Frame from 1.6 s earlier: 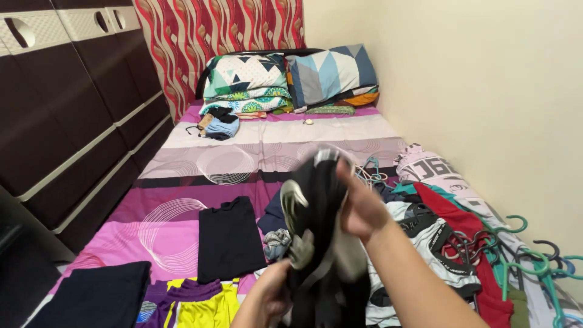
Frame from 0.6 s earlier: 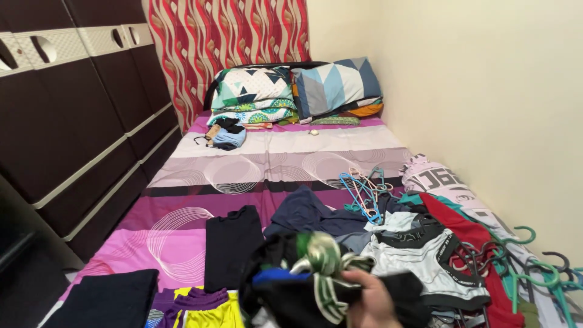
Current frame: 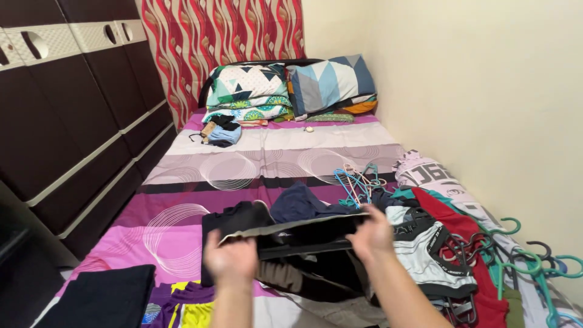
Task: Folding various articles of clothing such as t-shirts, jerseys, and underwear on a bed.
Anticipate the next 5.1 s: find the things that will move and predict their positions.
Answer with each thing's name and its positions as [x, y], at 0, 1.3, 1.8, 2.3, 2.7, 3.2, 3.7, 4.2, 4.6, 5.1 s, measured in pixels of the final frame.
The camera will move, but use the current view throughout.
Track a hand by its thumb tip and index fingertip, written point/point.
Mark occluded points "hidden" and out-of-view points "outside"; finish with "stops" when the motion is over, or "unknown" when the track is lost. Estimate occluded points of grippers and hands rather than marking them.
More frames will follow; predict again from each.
black Antetokounmpo 34 jersey: [301, 255] [312, 237] [289, 166] [304, 276] [290, 314] [303, 273] [316, 303] [290, 234] [264, 234] [285, 200]
left hand: [230, 236]/[240, 226] [229, 244]/[229, 239] [193, 110]/[215, 103] [171, 254]/[187, 198] [244, 260]/[247, 245] [242, 314]/[251, 319] [332, 239]/[331, 211] [294, 99]/[313, 103] [156, 102]/[153, 92] [106, 123]/[119, 113]
right hand: [368, 211]/[356, 207] [374, 224]/[375, 215] [380, 152]/[376, 143] [408, 241]/[405, 224] [331, 305]/[326, 307] [376, 256]/[373, 258] [350, 222]/[342, 214] [310, 297]/[301, 294] [362, 221]/[357, 226] [430, 161]/[437, 154]

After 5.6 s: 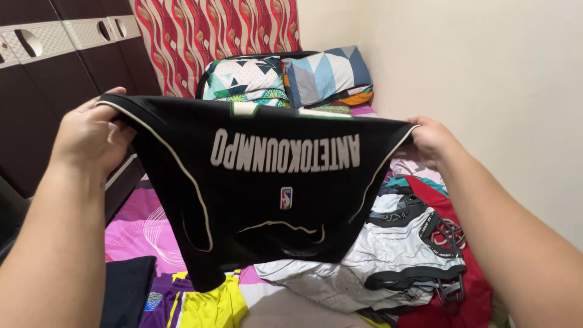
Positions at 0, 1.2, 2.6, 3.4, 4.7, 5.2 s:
black Antetokounmpo 34 jersey: [273, 182] [296, 223] [302, 214] [298, 208] [300, 239] [288, 250]
left hand: [115, 97]/[123, 90] [146, 178]/[157, 171] [151, 162]/[152, 152] [138, 181]/[136, 177] [288, 206]/[285, 189] [270, 191]/[275, 183]
right hand: [404, 129]/[396, 127] [433, 156]/[418, 144] [444, 165]/[433, 150] [447, 144]/[442, 138] [328, 192]/[311, 185] [333, 243]/[317, 221]

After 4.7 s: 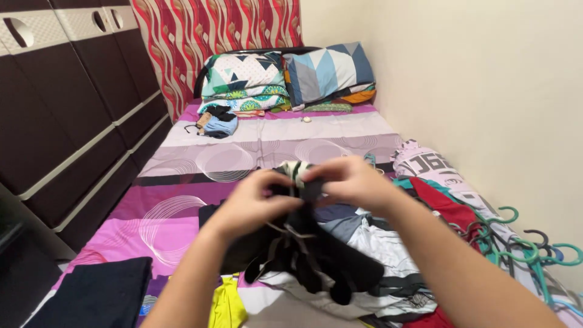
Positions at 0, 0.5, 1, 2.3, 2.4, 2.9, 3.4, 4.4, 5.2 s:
black Antetokounmpo 34 jersey: [299, 237] [285, 248] [290, 245] [250, 249] [224, 246] [133, 174] [160, 227] stops
black patterned number 20 jersey with white inside: [383, 255] [383, 255] [383, 255] [383, 255] [383, 255] [383, 255] [383, 255] [368, 256] [304, 264]
black plastic hanger: hidden hidden hidden hidden hidden hidden hidden [441, 253] [295, 248]
left hand: [286, 203]/[283, 185] [266, 188]/[271, 179] [233, 200]/[228, 195] [179, 233]/[180, 225] [156, 221]/[156, 216] [67, 193]/[70, 184] [150, 308]/[127, 291] [294, 293]/[293, 282] [281, 279]/[280, 277]
right hand: [327, 188]/[310, 181] [333, 241]/[316, 218] [339, 188]/[339, 180] [294, 216]/[293, 207] [259, 199]/[259, 196] [174, 185]/[173, 177] [224, 294]/[218, 281] [448, 271]/[464, 267] [296, 298]/[297, 275]

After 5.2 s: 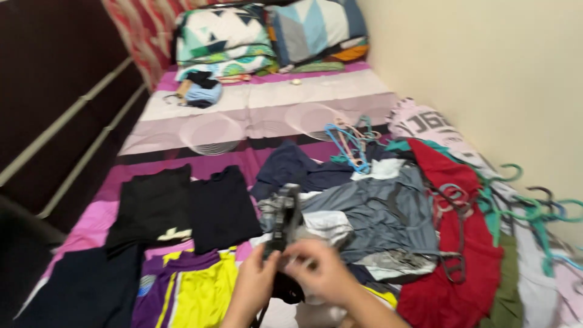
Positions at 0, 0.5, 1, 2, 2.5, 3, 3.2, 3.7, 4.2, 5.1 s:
black patterned number 20 jersey with white inside: [296, 237] [256, 288] [255, 263] [254, 259] [245, 287] [283, 232] [279, 230] [267, 232] [263, 269] [281, 273]
black plastic hanger: [287, 219] [315, 224] [312, 221] [253, 127] [341, 181] [363, 134] [347, 134] stops
left hand: [275, 250]/[273, 248] [266, 245]/[263, 238] [208, 217]/[216, 209] [255, 157]/[258, 167] [315, 241]/[307, 233] [281, 234]/[277, 238] [281, 220]/[280, 221] [286, 161]/[290, 187] [273, 228]/[264, 203] [269, 237]/[279, 225]
right hand: [291, 268]/[291, 245] [337, 223]/[333, 219] [347, 222]/[338, 217] [304, 217]/[293, 213] [329, 213]/[324, 207] [379, 176]/[375, 180] [370, 174]/[369, 185] [294, 251]/[283, 237] [338, 155]/[308, 155] [326, 148]/[305, 171]

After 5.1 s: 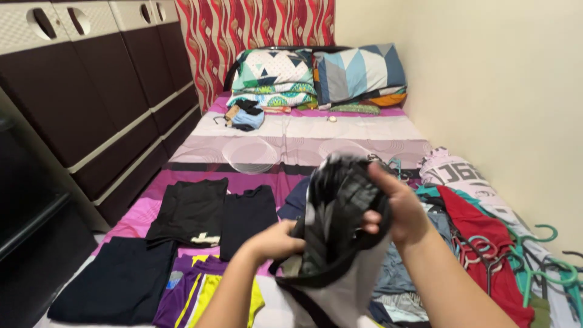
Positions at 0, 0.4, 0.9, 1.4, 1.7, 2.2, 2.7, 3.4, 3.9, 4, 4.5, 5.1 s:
black patterned number 20 jersey with white inside: [337, 241] [329, 244] [350, 241] [317, 240] [341, 256] [317, 259] [333, 254] [325, 232] [331, 203] [332, 197] [345, 204] [317, 225]
left hand: [308, 243]/[316, 236] [299, 166]/[319, 174] [351, 221]/[344, 211] [277, 162]/[300, 162] [308, 279]/[315, 264] [284, 218]/[306, 214] [288, 265]/[307, 258] [299, 163]/[283, 166] [263, 139]/[258, 123] [264, 133]/[258, 117] [332, 143]/[327, 111] [321, 113]/[328, 119]
right hand: [367, 176]/[348, 191] [336, 232]/[325, 217] [360, 165]/[350, 165] [348, 273]/[335, 272] [388, 222]/[367, 213] [341, 298]/[331, 292] [376, 260]/[367, 250] [380, 191]/[378, 176] [432, 133]/[419, 114] [432, 115]/[427, 99] [392, 100]/[372, 97] [333, 244]/[330, 237]

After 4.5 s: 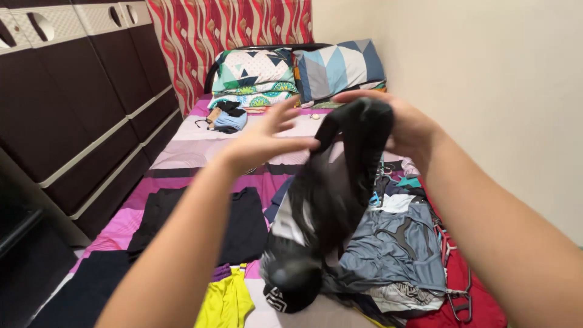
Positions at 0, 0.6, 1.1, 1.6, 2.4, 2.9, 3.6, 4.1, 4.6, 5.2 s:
black patterned number 20 jersey with white inside: [323, 205] [299, 227] [298, 199] [287, 198] [309, 317] [309, 318] [294, 251] [305, 180] [329, 152] [302, 174]
left hand: [307, 146]/[301, 114] [295, 116]/[303, 122] [272, 74]/[286, 83] [204, 90]/[208, 90] outside outside [167, 229]/[167, 222] [153, 134]/[156, 126] [158, 174]/[162, 162] [157, 127]/[162, 109]
right hand: [363, 102]/[344, 98] [316, 244]/[313, 237] [351, 184]/[343, 184] [411, 149]/[401, 133] outside unknown

